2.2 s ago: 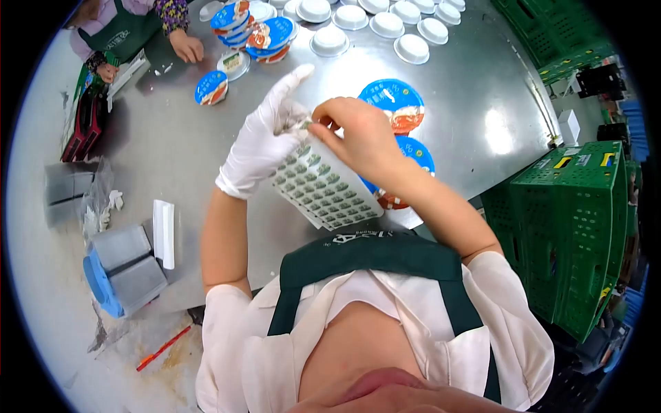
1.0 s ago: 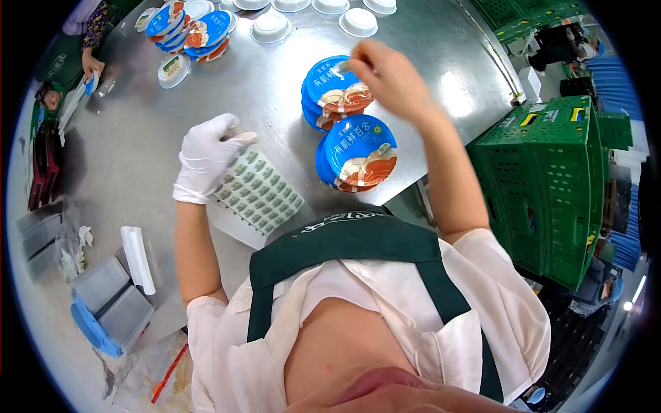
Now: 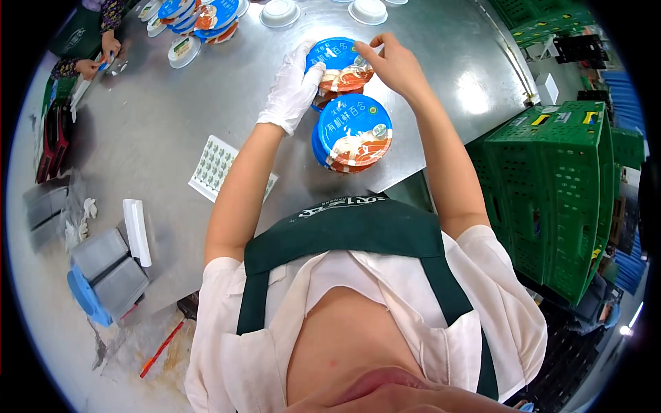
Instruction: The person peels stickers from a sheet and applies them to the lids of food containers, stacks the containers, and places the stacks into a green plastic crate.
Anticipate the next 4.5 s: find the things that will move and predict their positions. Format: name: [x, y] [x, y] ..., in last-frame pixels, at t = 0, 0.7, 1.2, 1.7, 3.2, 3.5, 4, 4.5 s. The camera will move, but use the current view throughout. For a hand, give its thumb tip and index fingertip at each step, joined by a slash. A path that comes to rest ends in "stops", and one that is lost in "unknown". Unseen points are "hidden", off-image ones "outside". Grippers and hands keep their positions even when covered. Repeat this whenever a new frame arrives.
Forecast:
stack of blue-lidded containers: [339, 66] [335, 66] [349, 44] [635, 187] hidden hidden hidden [597, 166]
stack of blue-lidded containers: [353, 132] [353, 132] [353, 132] [353, 132] [353, 132] [349, 131] [427, 105] [608, 199]
left hand: [321, 65]/[312, 42] [317, 61]/[312, 58] [320, 23]/[330, 39] [635, 176]/[630, 162] [304, 145]/[291, 141] [321, 130]/[326, 135] [407, 88]/[409, 102] [627, 192]/[616, 191]
right hand: [359, 46]/[375, 47] [352, 50]/[364, 49] [359, 37]/[347, 49] [632, 199]/[627, 171] [584, 112]/[570, 91] [370, 123]/[358, 115] [460, 111]/[423, 111] [623, 203]/[614, 191]

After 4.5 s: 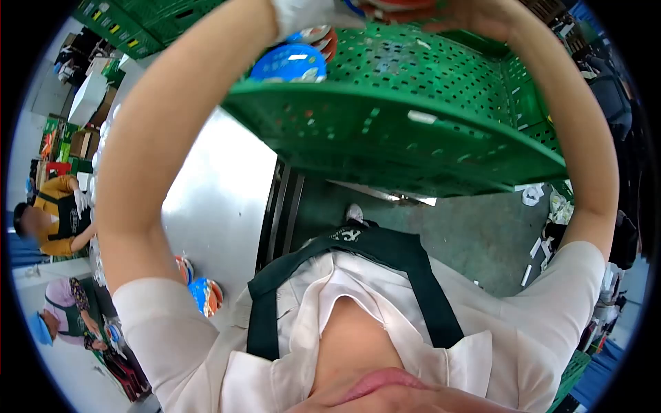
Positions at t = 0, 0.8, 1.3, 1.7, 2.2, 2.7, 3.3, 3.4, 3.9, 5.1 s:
stack of blue-lidded containers: [398, 8] [367, 6] hidden hidden hidden hidden hidden outside outside hidden
short stack of blue-lidded containers: [183, 269] [183, 269] [183, 269] [179, 268] [196, 299] [177, 291] outside [404, 24] [381, 42] hidden
short stack of blue-lidded containers: [206, 296] [206, 296] [206, 296] [206, 296] [211, 300] [193, 296] [375, 25] [392, 56] [374, 69] hidden
right hand: outside outside/[364, 11] outside [172, 255]/[183, 235] [189, 293]/[199, 280] [172, 295]/[178, 283] outside/[395, 2] [411, 16]/[405, 34] [387, 35]/[385, 52] [206, 334]/[191, 326]

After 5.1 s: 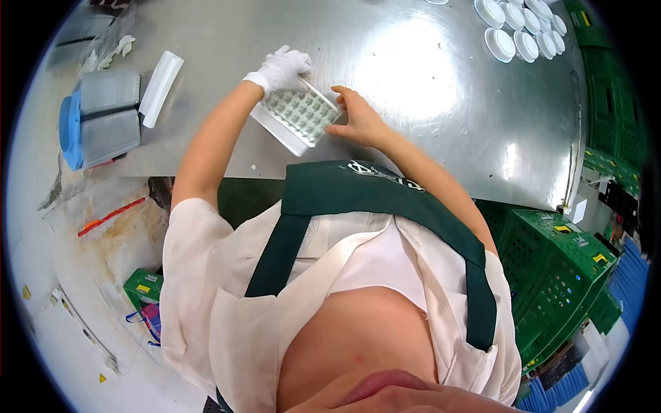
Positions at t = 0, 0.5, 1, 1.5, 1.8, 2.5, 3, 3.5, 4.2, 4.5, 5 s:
sheet of green stickers: [299, 112] [324, 106] [334, 98] [342, 78] stops
blue-lidded food container: hidden hidden hidden outside outside outside [409, 4] [413, 2] [411, 1] [410, 1] [414, 8]
small green sticker: hidden hidden [382, 90] [403, 80] [433, 38] outside [435, 18] [422, 13] hidden hidden hidden
left hand: [298, 87]/[304, 82] [326, 78]/[325, 77] [338, 78]/[337, 75] [345, 48]/[354, 39] outside outside [401, 4]/outside [402, 8]/outside [401, 10]/outside [415, 20]/[420, 3] [411, 15]/outside
right hand: [333, 121]/[336, 89] [367, 105]/[372, 103] [384, 98]/[385, 89] [405, 81]/[406, 82] [438, 31]/[432, 40] outside [416, 12]/[441, 14] [427, 9]/[430, 16] [432, 5]/[439, 14] [425, 8]/[430, 16] [422, 16]/[431, 29]

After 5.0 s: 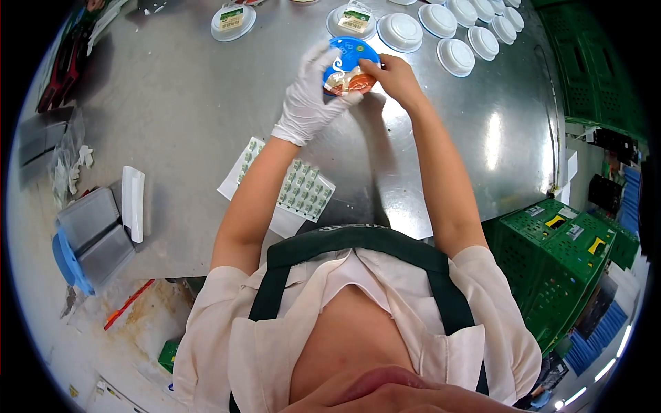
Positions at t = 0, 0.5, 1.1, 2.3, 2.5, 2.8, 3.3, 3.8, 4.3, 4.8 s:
sheet of green stickers: [295, 184] [295, 184] [295, 184] [284, 190] [279, 186] [285, 161] [282, 159] [294, 160] [295, 162] [286, 160]
blue-lidded food container: [349, 66] [371, 164] [371, 164] hidden hidden hidden hidden hidden hidden hidden
blue-lidded food container: hidden [341, 66] [334, 69] [375, 168] [375, 168] [375, 168] [375, 168] [375, 168] [375, 168] hidden
blue-lidded food container: hidden hidden hidden [335, 70] [335, 70] [335, 70] [338, 94] [338, 102] [336, 102] [383, 163]
left hand: [348, 82]/[334, 48] [330, 62]/[316, 46] [328, 73]/[305, 54] [270, 165]/[264, 146] [259, 162]/[253, 149] [255, 137]/[254, 119] [295, 103]/[298, 99] [324, 97]/[313, 86] [323, 99]/[310, 81] [281, 81]/[280, 78]
right hand: [362, 65]/[376, 74] [395, 122]/[402, 130] [352, 71]/[359, 58] [317, 170]/[316, 163] [315, 167]/[317, 163] [340, 100]/[348, 90] [344, 79]/[354, 59] [359, 82]/[368, 76] [351, 92]/[363, 78] [404, 150]/[406, 148]

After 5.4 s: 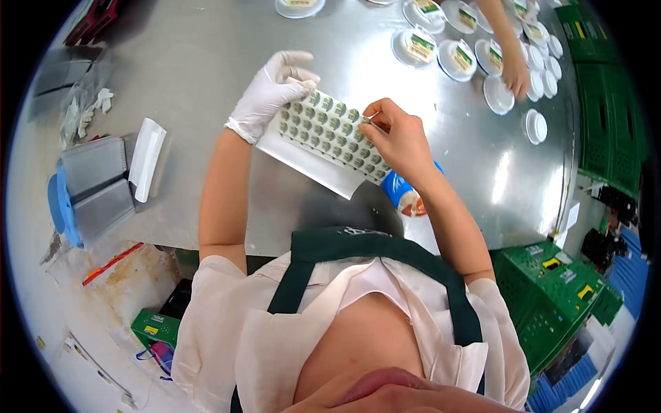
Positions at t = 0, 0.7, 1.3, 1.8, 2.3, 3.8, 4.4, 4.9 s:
sheet of green stickers: [330, 134] [299, 111] [299, 111] [299, 111] [299, 111] [332, 130] [367, 118] [367, 118]
blue-lidded food container: [299, 5] [307, 2] [304, 19] [388, 120] [393, 155] [417, 188] stops
blue-lidded food container: [415, 46] [415, 46] [415, 46] [415, 46] [415, 46] [415, 46] [421, 52] [424, 66]
small green sticker: [366, 120] [396, 86] [430, 114] [438, 137] [429, 153] hidden hidden hidden
small green sticker: hidden hidden hidden hidden hidden [356, 116] [465, 102] [475, 120]
left hand: [309, 83]/[311, 62] outside [317, 10]/outside [368, 64]/[413, 90] [400, 102]/[425, 128] [312, 74]/[311, 73] [422, 53]/[423, 38] [437, 38]/[448, 50]
right hand: [362, 128]/[368, 115] [400, 87]/[402, 85] [435, 117]/[437, 114] [445, 139]/[450, 133] [430, 153]/[451, 141] [361, 118]/[368, 112] [466, 104]/[467, 106] [478, 122]/[477, 122]

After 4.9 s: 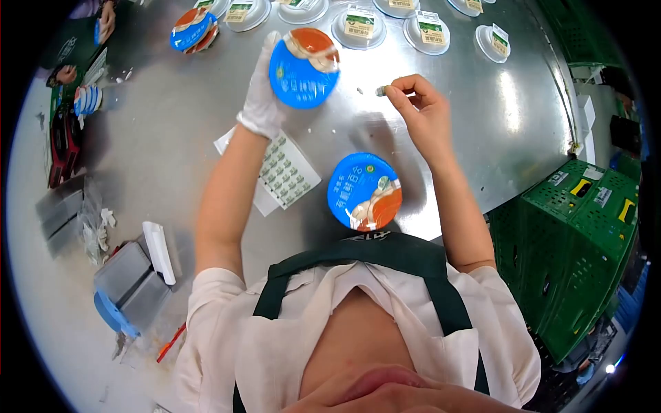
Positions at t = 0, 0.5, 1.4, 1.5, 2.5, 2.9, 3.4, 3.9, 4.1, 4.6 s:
sheet of green stickers: [283, 170] [283, 170] [283, 170] [283, 170] [283, 170] [283, 170] [283, 170] [255, 191] [221, 269] [259, 346]
blue-lidded food container: [305, 68] [329, 171] [360, 213] [382, 190] [364, 193] [364, 193] hidden hidden hidden hidden
blue-lidded food container: [359, 28] [359, 28] [359, 28] [359, 28] [360, 36] [334, 149] [359, 219] [330, 277] stops
small green sticker: [382, 91] [343, 175] hidden hidden hidden hidden hidden hidden hidden hidden
left hand: [284, 40]/[314, 36] [326, 186]/[333, 127] [330, 176]/[361, 181] [308, 184]/[337, 183] [354, 14]/[368, 18] [295, 95]/[335, 89] [223, 110]/[220, 92] [241, 128]/[250, 115] [200, 170]/[205, 158] [204, 220]/[210, 218]
right hand: [385, 91]/[388, 91] [350, 172]/[362, 161] [373, 194]/[377, 181] [395, 174]/[397, 166] [429, 103]/[432, 95] [357, 144]/[387, 104] [403, 165]/[406, 166] [421, 179]/[426, 170] [298, 218]/[298, 209] [263, 262]/[266, 259]

